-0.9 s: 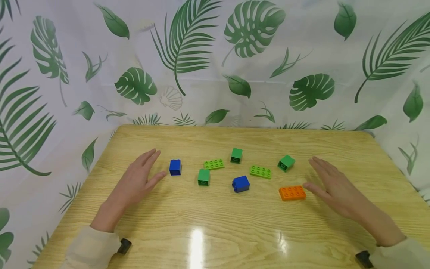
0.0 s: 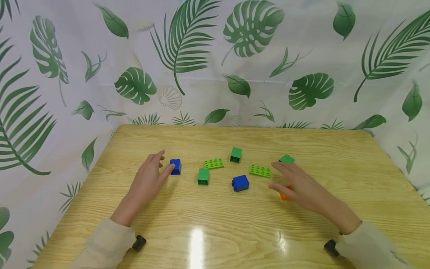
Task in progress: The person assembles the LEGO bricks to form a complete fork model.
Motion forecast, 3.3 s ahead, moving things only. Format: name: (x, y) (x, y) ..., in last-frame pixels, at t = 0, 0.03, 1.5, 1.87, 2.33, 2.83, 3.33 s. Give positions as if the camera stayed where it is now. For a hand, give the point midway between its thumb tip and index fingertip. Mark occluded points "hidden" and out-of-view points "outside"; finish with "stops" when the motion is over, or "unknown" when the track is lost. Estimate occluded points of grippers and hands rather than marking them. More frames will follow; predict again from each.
blue square brick: (175, 167) (175, 167) (175, 165) (176, 166) (175, 170) (174, 173) (171, 176)
left hand: (183, 156) (183, 156) (190, 161) (190, 163) unknown
right hand: (276, 171) (275, 171) (248, 178) (249, 179) (251, 181) stops

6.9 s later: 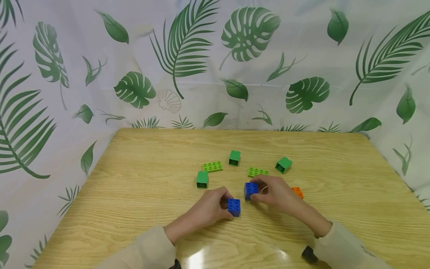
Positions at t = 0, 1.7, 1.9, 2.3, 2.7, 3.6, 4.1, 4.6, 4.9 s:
blue square brick: (234, 207) hidden (240, 211) stops
blue square brick: (251, 191) (245, 199) stops
right hand: (257, 185) (251, 194) (251, 194) (249, 196) (249, 196) (250, 197) stops

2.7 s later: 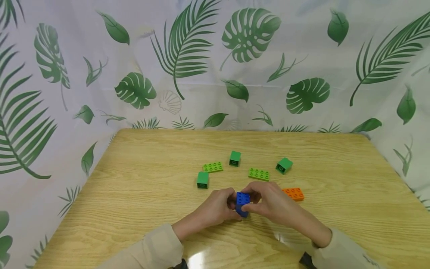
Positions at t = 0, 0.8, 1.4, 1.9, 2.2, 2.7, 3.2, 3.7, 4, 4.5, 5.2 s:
blue square brick: (241, 212) (242, 212) (242, 211) (243, 212) (243, 212) (243, 213) (243, 212) (240, 211) (225, 211) (200, 208) (167, 180)
blue square brick: (243, 201) (243, 202) (244, 201) (243, 201) (244, 201) (243, 201) (244, 200) (238, 200) (224, 200) (198, 198) (163, 170)
left hand: (247, 205) (249, 204) (249, 202) (249, 203) (249, 202) (249, 203) (249, 203) (244, 203) (231, 203) (209, 201) (179, 177)
right hand: (249, 196) (251, 198) (251, 198) (250, 200) (251, 200) (251, 200) (250, 200) (250, 198) (258, 190) (270, 179) (275, 170)

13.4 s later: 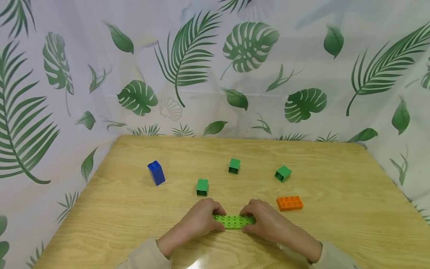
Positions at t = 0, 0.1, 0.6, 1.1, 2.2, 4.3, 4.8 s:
green square brick: (283, 174) (283, 174) (283, 174) (283, 174) (283, 174) (269, 182) (260, 201)
right hand: (248, 216) (248, 216) (248, 215) (260, 196) (293, 165) (273, 174) (263, 190)

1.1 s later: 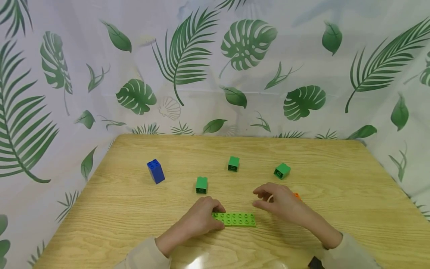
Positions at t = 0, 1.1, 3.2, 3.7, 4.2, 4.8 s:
green square brick: (282, 171) (282, 171) (268, 180) (259, 198) (253, 211) (252, 214)
left hand: (234, 213) (234, 213) (234, 213) (235, 213) (243, 212) (243, 213)
right hand: (259, 193) (292, 162) (272, 172) (262, 188) (256, 204) (254, 207)

